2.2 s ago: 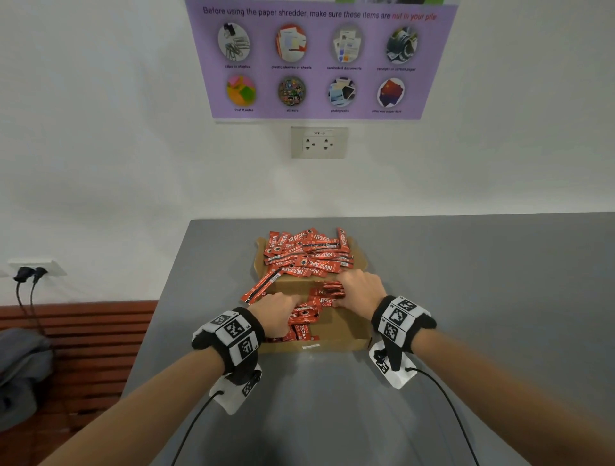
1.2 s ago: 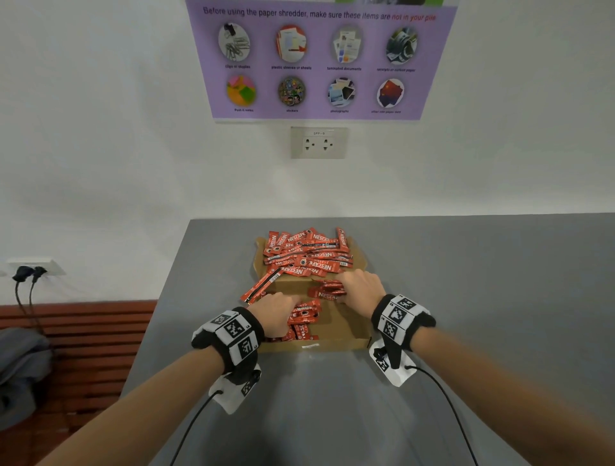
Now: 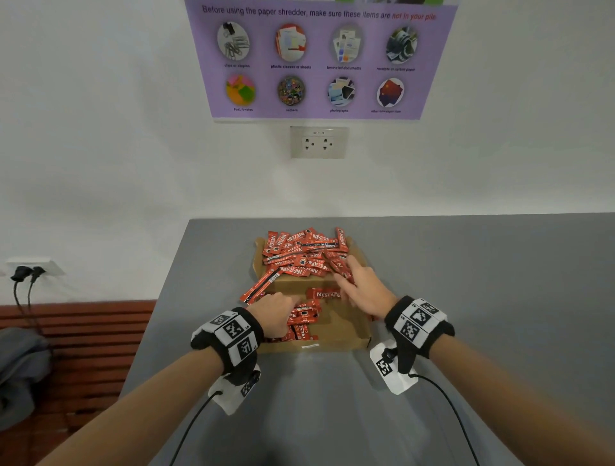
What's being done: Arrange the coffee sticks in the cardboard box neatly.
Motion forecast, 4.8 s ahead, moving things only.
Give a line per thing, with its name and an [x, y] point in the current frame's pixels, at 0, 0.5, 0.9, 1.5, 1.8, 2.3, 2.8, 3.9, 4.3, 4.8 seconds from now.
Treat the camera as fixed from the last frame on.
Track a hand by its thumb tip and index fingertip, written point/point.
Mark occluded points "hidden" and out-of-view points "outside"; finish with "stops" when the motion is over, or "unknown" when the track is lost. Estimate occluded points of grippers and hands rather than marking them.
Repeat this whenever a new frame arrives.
bunch of red coffee sticks: [300, 311] [299, 312] [298, 311] [287, 265] [296, 269] [288, 265] [293, 275] [297, 284] [291, 272] [291, 280]
small bunch of red coffee sticks: [341, 270] [348, 290] [348, 291] [345, 293] [336, 284] [377, 263] [338, 277] [339, 264] hidden hidden
left hand: [286, 323]/[306, 303] [288, 323]/[304, 305] [288, 323]/[307, 304] [292, 272]/[292, 273] [315, 274]/[309, 266] [301, 272]/[301, 257] [300, 283]/[307, 264] [327, 276]/[326, 265] [307, 275]/[304, 277] [303, 289]/[300, 288]
right hand: [334, 275]/[334, 269] [345, 281]/[335, 276] [339, 286]/[335, 278] [345, 287]/[337, 280] [323, 300]/[324, 279] [370, 272]/[368, 272] [329, 287]/[332, 285] [326, 271]/[330, 272] [335, 294]/[335, 289] [330, 293]/[328, 288]

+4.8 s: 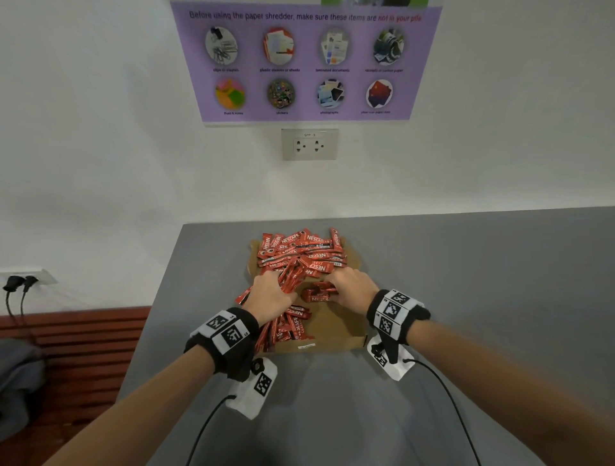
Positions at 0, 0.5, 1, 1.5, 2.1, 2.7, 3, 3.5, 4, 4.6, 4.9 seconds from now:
bunch of red coffee sticks: [285, 282] [285, 282] [264, 275] [274, 275] [282, 281] [280, 280] [291, 281] [291, 280] [271, 274] [280, 273] [280, 273]
red Nescafe coffee stick: hidden [318, 274] [302, 282] [309, 282] [324, 297] stops
left hand: [297, 291]/[294, 290] [299, 284]/[297, 282] [282, 272]/[278, 280] [295, 276]/[291, 271] [294, 289]/[292, 285] [295, 282]/[291, 281] [317, 285]/[312, 265] [318, 283]/[313, 268] [293, 272]/[289, 273] [303, 272]/[298, 267] [301, 274]/[292, 265]
right hand: [325, 294]/[323, 289] [321, 293]/[320, 283] [320, 286]/[322, 288] [316, 279]/[318, 279] [334, 297]/[342, 290] [330, 295]/[332, 271] [303, 304]/[310, 245] [304, 300]/[304, 267] [324, 276]/[321, 272] [318, 286]/[322, 271] [327, 281]/[326, 273]

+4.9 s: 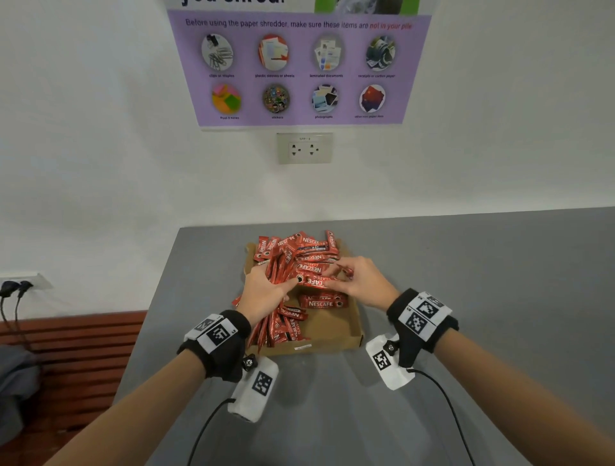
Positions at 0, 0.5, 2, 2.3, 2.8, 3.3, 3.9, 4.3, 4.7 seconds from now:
bunch of red coffee sticks: [276, 275] [288, 277] [294, 279] [284, 273] [289, 292] [287, 277] [289, 307] [285, 307] [284, 289]
red Nescafe coffee stick: [316, 281] [310, 253] [311, 264] [314, 286] [315, 287] [312, 289] [318, 302] [315, 304] [317, 309]
left hand: [297, 275]/[288, 267] [306, 275]/[303, 275] [315, 280]/[311, 270] [303, 273]/[297, 276] [305, 310]/[299, 304] [308, 279]/[303, 274] [279, 317]/[284, 317] [278, 323]/[279, 320] [282, 301]/[284, 301]
right hand: [323, 282]/[322, 275] [313, 263]/[315, 269] [308, 295]/[306, 254] [307, 302]/[300, 273] [319, 282]/[323, 276] [312, 290]/[312, 275] [331, 306]/[330, 300] stops

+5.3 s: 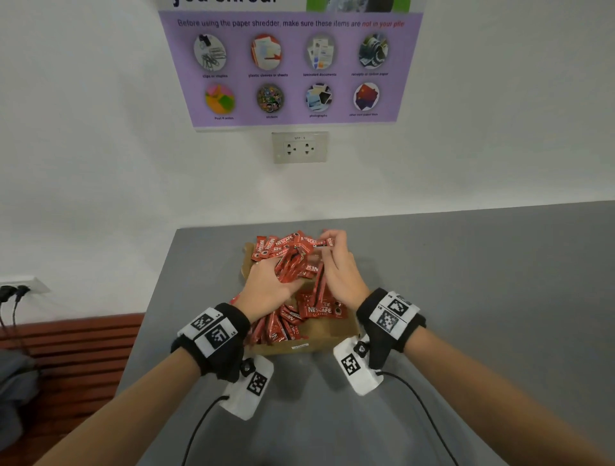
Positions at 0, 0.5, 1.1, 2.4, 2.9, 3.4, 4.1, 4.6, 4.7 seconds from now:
bunch of red coffee sticks: [287, 272] [284, 278] [283, 272] [297, 291] [298, 299] [309, 298] [309, 292] [287, 279] [274, 273]
red Nescafe coffee stick: [320, 279] [312, 268] [313, 287] [317, 310] stops
left hand: [307, 275]/[302, 274] [306, 271]/[301, 265] [301, 274]/[295, 253] [296, 303]/[298, 300] [294, 313]/[296, 310] [310, 308]/[305, 304] [311, 299]/[312, 293] [300, 286]/[299, 278] [285, 278]/[282, 280]
right hand: [326, 247]/[319, 240] [321, 246]/[310, 247] [311, 278]/[303, 273] [332, 310]/[333, 312] [337, 301]/[335, 303] [339, 301]/[338, 300] [330, 304]/[333, 293] [332, 261]/[331, 260] [340, 259]/[340, 259]

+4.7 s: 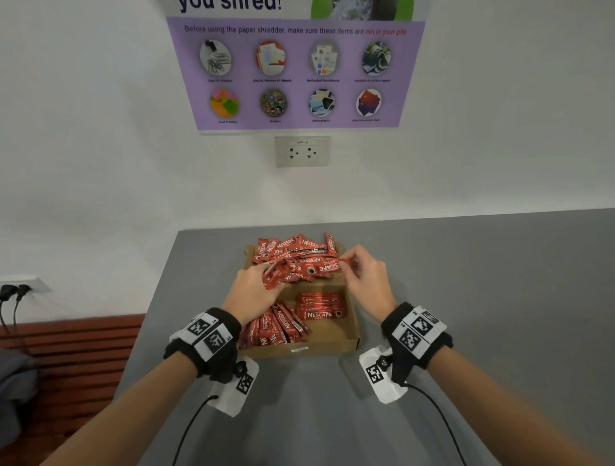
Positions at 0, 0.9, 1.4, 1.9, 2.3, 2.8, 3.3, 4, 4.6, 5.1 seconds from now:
bunch of red coffee sticks: [275, 276] [291, 278] [278, 273] [289, 284] [290, 289] [291, 290] [298, 292] [268, 270] [302, 291] [297, 306]
red Nescafe coffee stick: [322, 267] [313, 265] [312, 280] [317, 317] [317, 314] [321, 318] [322, 318] [322, 318] [322, 318] hidden
red Nescafe coffee stick: hidden hidden hidden hidden hidden hidden [308, 285] [318, 272] [320, 305] [319, 318]
left hand: [286, 281]/[283, 283] [311, 271]/[309, 272] [301, 270]/[296, 266] [296, 291]/[292, 288] [299, 296]/[297, 291] [300, 296]/[300, 289] [308, 303]/[311, 292] [285, 272]/[282, 280] [314, 304]/[307, 305] [293, 317]/[293, 320]
right hand: [341, 262]/[341, 263] [314, 282]/[314, 267] [325, 285]/[321, 278] [333, 313]/[331, 311] [338, 308]/[335, 308] [337, 310]/[334, 306] [307, 294]/[305, 279] [341, 264]/[340, 261] [323, 303]/[326, 301] [331, 311]/[329, 310]

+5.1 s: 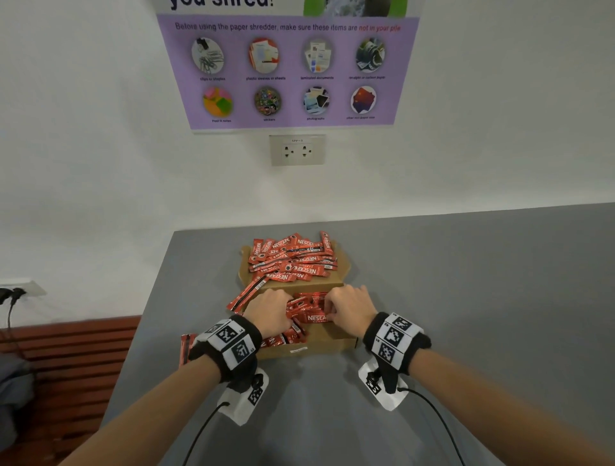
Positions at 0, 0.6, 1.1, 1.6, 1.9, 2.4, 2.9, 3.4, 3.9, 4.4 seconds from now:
bunch of red coffee sticks: [294, 306] [294, 307] [293, 303] [195, 316] [199, 325] [236, 270] [264, 271] [261, 273] [275, 285] [281, 291]
red Nescafe coffee stick: [184, 349] [184, 349] [184, 349] [184, 349] [187, 369] [226, 248] hidden hidden hidden hidden
red Nescafe coffee stick: hidden hidden hidden hidden hidden hidden [305, 279] [306, 266] [316, 311] [316, 319]
left hand: [290, 316]/[290, 320] [291, 319]/[289, 321] [297, 309]/[301, 305] [195, 328]/[187, 328] [199, 341]/[190, 334] [260, 255]/[254, 261] [295, 274]/[291, 271] [288, 272]/[284, 271] [286, 293]/[285, 293] [293, 295]/[293, 291]
right hand: [329, 310]/[326, 309] [332, 311]/[329, 310] [333, 317]/[332, 308] [324, 312]/[331, 302] [324, 312]/[328, 304] [298, 285]/[290, 279] [317, 282]/[302, 257] [315, 278]/[318, 264] [328, 314]/[326, 310] [329, 315]/[325, 315]

